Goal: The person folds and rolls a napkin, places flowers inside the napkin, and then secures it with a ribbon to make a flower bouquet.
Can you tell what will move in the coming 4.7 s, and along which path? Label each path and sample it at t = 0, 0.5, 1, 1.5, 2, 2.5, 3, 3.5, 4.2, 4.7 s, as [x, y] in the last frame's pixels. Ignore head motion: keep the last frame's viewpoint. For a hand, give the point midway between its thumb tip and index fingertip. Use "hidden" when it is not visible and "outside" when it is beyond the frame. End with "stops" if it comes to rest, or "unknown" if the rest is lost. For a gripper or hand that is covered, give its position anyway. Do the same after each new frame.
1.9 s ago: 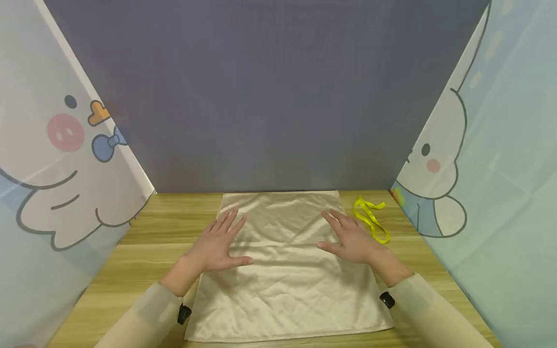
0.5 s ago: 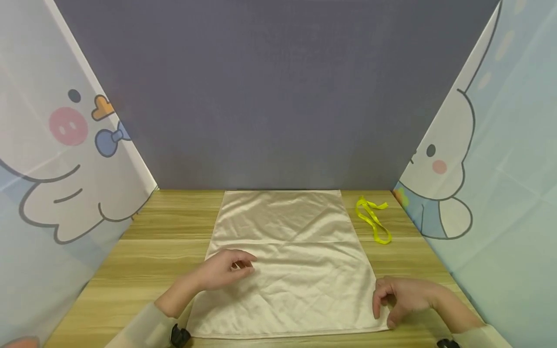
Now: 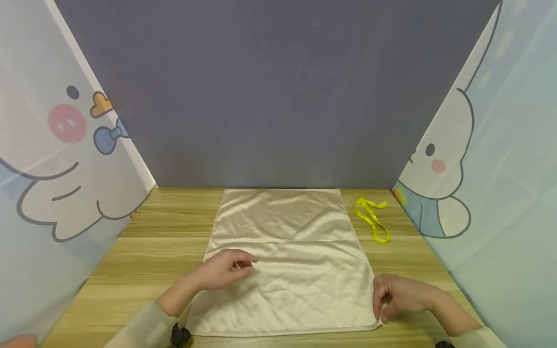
beige cloth napkin: [286, 254] [284, 255] [281, 250] [279, 249] [279, 249] [279, 248] [281, 246] [279, 244] [261, 231] [249, 231]
left hand: [253, 272] [257, 272] [280, 277] [303, 294] [293, 288] [288, 279] [279, 265] [263, 262] [218, 262] [204, 251]
right hand: [385, 328] [369, 298] [352, 261] [343, 243] [336, 232] [330, 222] [322, 210] [310, 197] [276, 165] [248, 170]

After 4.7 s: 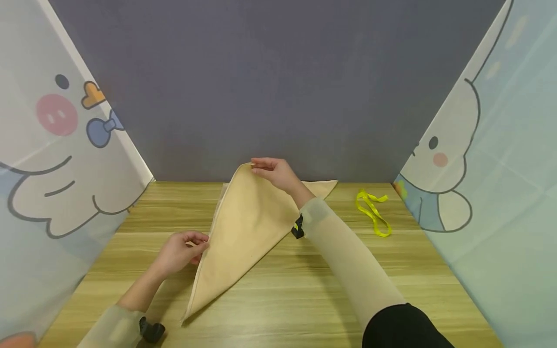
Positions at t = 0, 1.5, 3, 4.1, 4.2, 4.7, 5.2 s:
left hand: [204, 248] [204, 252] [206, 265] [204, 284] [211, 273] [230, 263] [231, 263]
right hand: [249, 165] [240, 221] [264, 221] unknown

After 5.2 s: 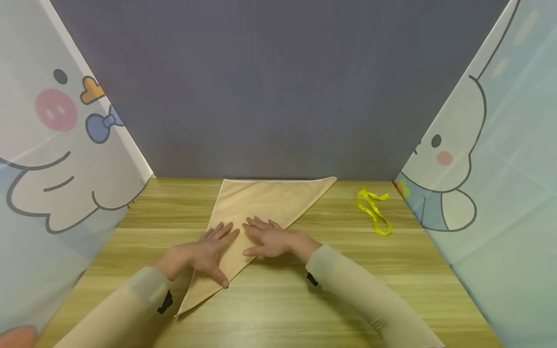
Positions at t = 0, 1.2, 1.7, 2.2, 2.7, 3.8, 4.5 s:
beige cloth napkin: [245, 220] [245, 220] [245, 220] [245, 220] [245, 220] [258, 223] [257, 224]
right hand: [241, 242] [263, 230] [282, 216] [299, 204] [307, 199] [316, 200] [297, 202]

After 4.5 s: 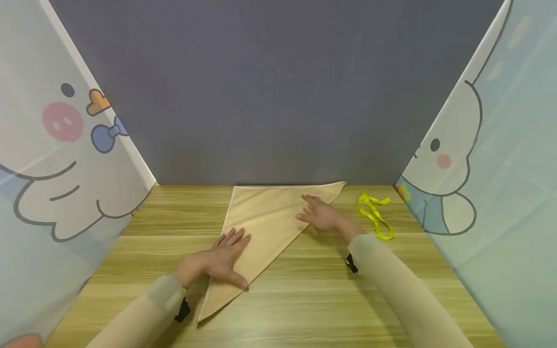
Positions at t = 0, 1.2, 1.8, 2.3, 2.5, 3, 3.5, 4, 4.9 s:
left hand: [245, 262] [207, 293] [205, 291] [205, 299] [206, 294] [204, 288] [208, 293] [204, 302] [210, 285]
right hand: [299, 207] [218, 311] [216, 312] [217, 304] [218, 302] [218, 307] [217, 306] [219, 308] [222, 298]

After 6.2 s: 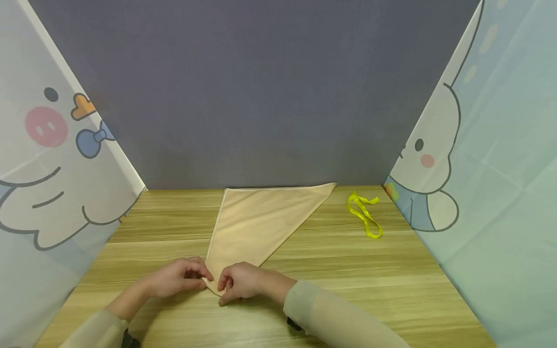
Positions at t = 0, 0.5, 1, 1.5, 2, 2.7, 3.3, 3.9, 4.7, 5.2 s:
left hand: [202, 290] [205, 282] [209, 279] [208, 283] [207, 283] [211, 274] [213, 270] [212, 279] [220, 293] [222, 286]
right hand: [217, 306] [220, 295] [220, 296] [220, 298] [222, 302] [226, 291] [226, 291] [227, 294] [239, 310] [241, 304]

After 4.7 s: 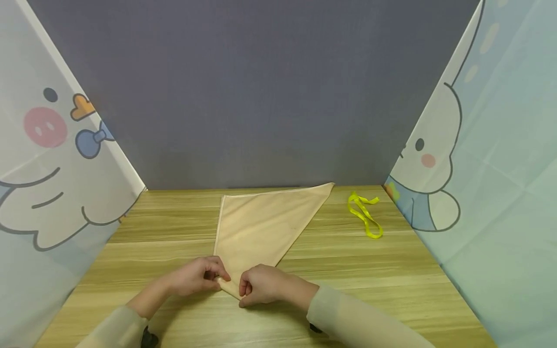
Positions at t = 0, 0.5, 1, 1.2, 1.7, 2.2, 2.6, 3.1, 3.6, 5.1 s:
left hand: [220, 293] [222, 286] [225, 281] [225, 282] [227, 284] [226, 282] [225, 282] [227, 292] [228, 293] [230, 297]
right hand: [239, 311] [240, 304] [243, 298] [242, 299] [242, 299] [235, 301] [236, 300] [239, 307] [241, 307] [242, 311]

